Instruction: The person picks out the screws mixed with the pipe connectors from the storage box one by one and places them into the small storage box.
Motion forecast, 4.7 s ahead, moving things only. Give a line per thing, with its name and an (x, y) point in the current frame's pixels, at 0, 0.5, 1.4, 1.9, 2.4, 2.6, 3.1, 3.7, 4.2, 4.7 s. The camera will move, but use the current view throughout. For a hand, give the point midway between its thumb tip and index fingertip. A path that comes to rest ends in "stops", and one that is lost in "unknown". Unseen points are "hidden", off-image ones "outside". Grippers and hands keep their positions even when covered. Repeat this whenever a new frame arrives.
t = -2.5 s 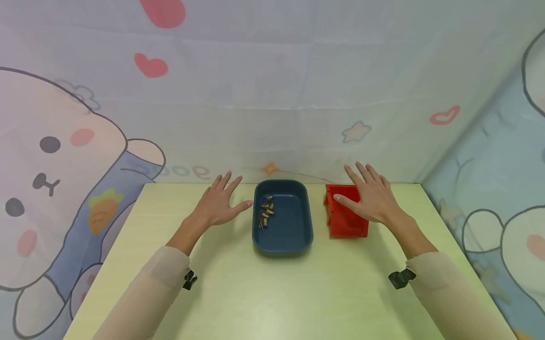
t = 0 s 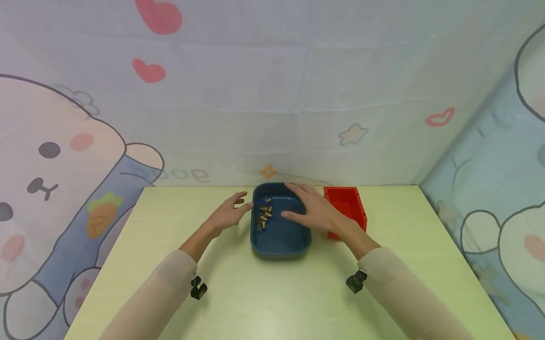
right hand: (282, 198) (275, 201) (265, 210) (261, 214) (258, 216) (257, 219) (259, 224) stops

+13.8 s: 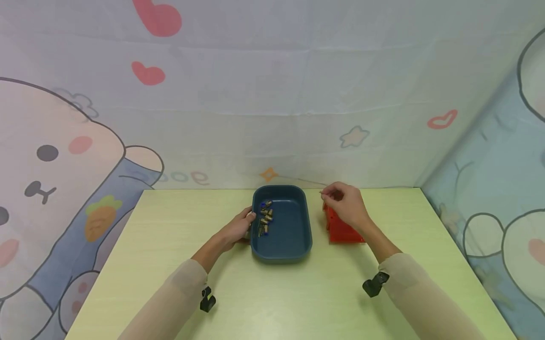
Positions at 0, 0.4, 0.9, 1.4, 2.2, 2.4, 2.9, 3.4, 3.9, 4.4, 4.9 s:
small dark metal screw: (321, 193) (329, 194) (337, 194) (337, 198) (335, 205) (335, 205) (336, 205) hidden hidden hidden hidden
right hand: (318, 194) (324, 194) (332, 194) (333, 198) (330, 203) (330, 204) (330, 203) (331, 202) (330, 202) (331, 200) (317, 195)

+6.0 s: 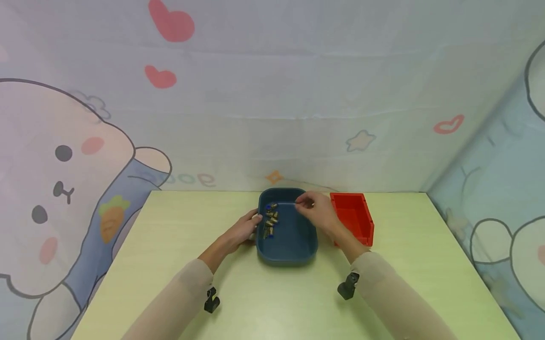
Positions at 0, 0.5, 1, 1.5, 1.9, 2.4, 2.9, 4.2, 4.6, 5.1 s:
right hand: (293, 203) (285, 207) (278, 209) (270, 213) (267, 212) (266, 215) (266, 218) (265, 224) stops

